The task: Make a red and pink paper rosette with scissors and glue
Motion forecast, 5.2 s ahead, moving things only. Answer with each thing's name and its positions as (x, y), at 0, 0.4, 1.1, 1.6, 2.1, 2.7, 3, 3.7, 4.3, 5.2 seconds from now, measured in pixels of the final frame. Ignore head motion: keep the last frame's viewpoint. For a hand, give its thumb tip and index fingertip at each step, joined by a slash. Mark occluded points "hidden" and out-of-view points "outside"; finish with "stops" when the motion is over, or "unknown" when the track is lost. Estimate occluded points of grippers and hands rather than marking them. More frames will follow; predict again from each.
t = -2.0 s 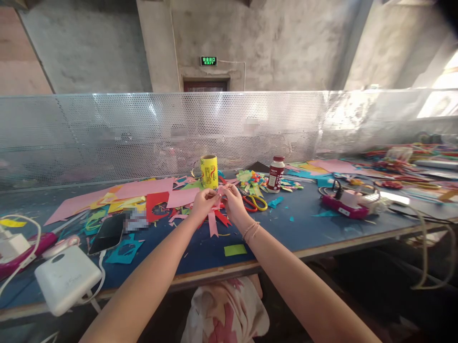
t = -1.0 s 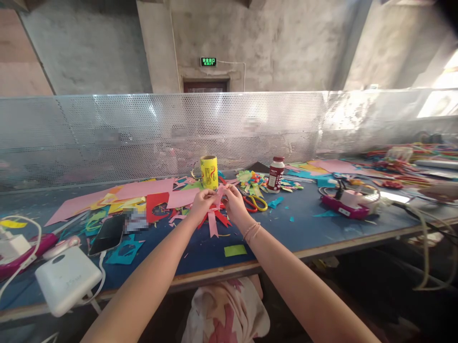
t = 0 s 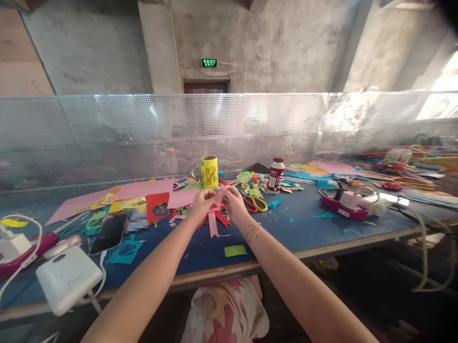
red and pink paper rosette: (214, 213) (214, 213) (214, 213) (214, 213) (215, 210) (218, 204) (220, 200) (216, 195) (205, 204) (224, 204)
pink paper strip: (220, 192) (220, 193) (212, 189) (219, 190) (222, 191) (231, 188) (236, 182) (241, 179) (237, 183) (216, 189)
left hand: (221, 195)/(217, 197) (219, 194)/(216, 196) (213, 192)/(210, 191) (212, 209)/(200, 204) unknown
right hand: (222, 190)/(225, 191) (222, 191)/(227, 191) (212, 195)/(217, 195) (221, 191)/(226, 194) (224, 192)/(229, 196) (233, 188)/(236, 190) (238, 183)/(241, 187) (243, 182)/(246, 186) (238, 185)/(243, 187) (231, 192)/(234, 193)

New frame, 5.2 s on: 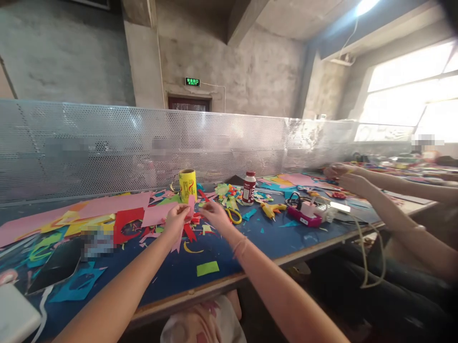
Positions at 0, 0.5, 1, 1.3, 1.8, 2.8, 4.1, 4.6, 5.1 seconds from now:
pink paper strip: (191, 203) (194, 204) (191, 204) (196, 209) (204, 221) (203, 220) (184, 213) (184, 203) (200, 200)
yellow hot glue gun: (272, 210) (269, 202) (268, 199) (267, 173) (227, 203) (227, 202) (259, 206) (264, 210) (264, 210)
left hand: (192, 207)/(188, 207) (195, 205)/(190, 208) (189, 206)/(192, 205) (193, 209)/(195, 209) (203, 222)/(201, 225) (204, 220)/(199, 224) (192, 203)/(189, 208) (192, 209)/(188, 209) (174, 213)/(165, 213)

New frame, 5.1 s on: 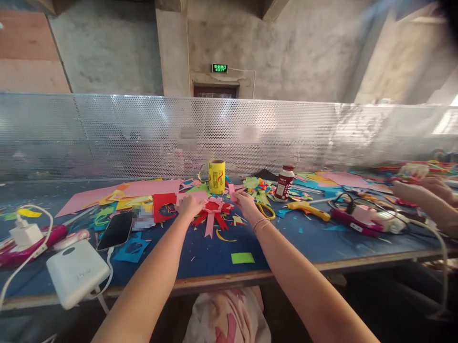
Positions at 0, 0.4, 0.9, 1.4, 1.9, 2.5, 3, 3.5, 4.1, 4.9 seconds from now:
red and pink paper rosette: (212, 209) (215, 207) (217, 198) (214, 191) (216, 192) (218, 193) stops
pink paper strip: (232, 191) (231, 191) (243, 180) (234, 190) (228, 192) hidden hidden hidden hidden hidden
left hand: (206, 201)/(197, 200) (208, 206)/(201, 202) (211, 197)/(207, 192) (204, 191)/(200, 187) (207, 192)/(203, 188) (208, 192)/(204, 188) (209, 193)/(206, 188) (210, 192)/(207, 189) stops
right hand: (230, 194)/(234, 195) (229, 194)/(233, 196) (244, 182)/(246, 185) (236, 191)/(240, 191) (227, 192)/(228, 191) (226, 194)/(228, 192) (227, 195)/(229, 192) (229, 198)/(229, 191) stops

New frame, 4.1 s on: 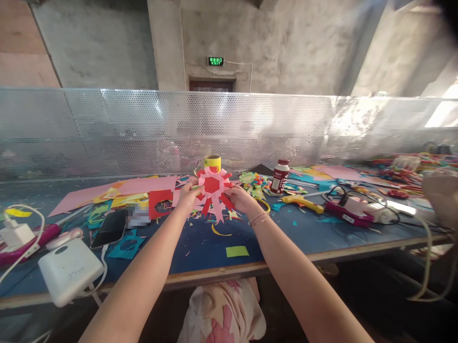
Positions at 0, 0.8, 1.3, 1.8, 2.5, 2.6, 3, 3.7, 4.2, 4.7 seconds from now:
red and pink paper rosette: (212, 188) (213, 188) (214, 188) (204, 182) (206, 181) (206, 181) (207, 182) (209, 185) (210, 180) (216, 183)
right hand: (225, 191)/(227, 188) (225, 192)/(226, 188) (228, 186)/(225, 184) (216, 193)/(210, 190) (209, 202)/(203, 187) (208, 202)/(202, 187) (209, 201)/(202, 188) (211, 198)/(207, 188) (220, 185)/(221, 185) (226, 185)/(230, 185)

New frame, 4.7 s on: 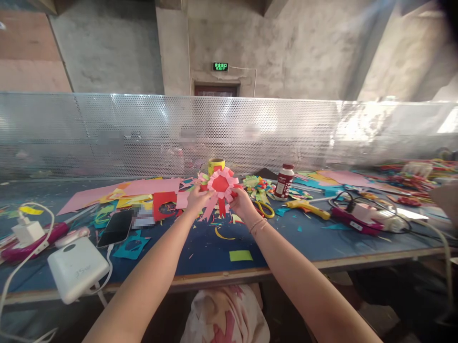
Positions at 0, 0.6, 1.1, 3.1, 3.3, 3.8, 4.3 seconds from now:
left hand: (215, 192)/(210, 187) (214, 191)/(209, 188) (216, 194)/(211, 189) (209, 186)/(204, 182) (206, 184)/(200, 177) (204, 186)/(195, 175) (210, 199)/(203, 189)
right hand: (230, 189)/(234, 188) (229, 187)/(232, 186) (230, 186)/(234, 187) (223, 193)/(226, 191) (223, 194)/(225, 191) (221, 197)/(223, 193) (225, 197)/(227, 191)

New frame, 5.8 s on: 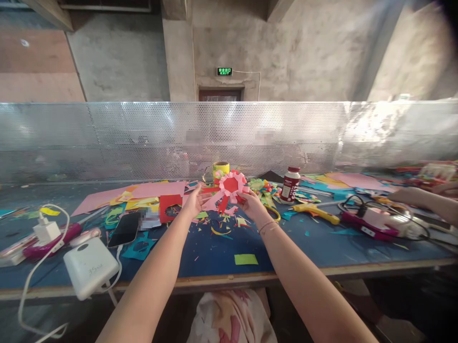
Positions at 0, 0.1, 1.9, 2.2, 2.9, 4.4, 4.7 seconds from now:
red and pink paper rosette: (230, 187) (230, 187) (224, 201) (223, 201) (224, 201) (223, 211) (223, 211)
small pink paper sheet: (203, 201) (203, 201) (203, 201) (197, 202) hidden (202, 174) (199, 171)
red and yellow handled scissors: (270, 212) (270, 212) (270, 212) (270, 212) (270, 212) (257, 195) hidden
left hand: (200, 183)/(206, 191) (206, 185)/(207, 189) (203, 209)/(195, 204) (206, 210)/(198, 205) unknown
right hand: (237, 193)/(241, 189) (237, 194)/(241, 190) (233, 206)/(235, 200) (232, 206)/(234, 199) (232, 205)/(234, 200) (260, 204)/(264, 190) unknown

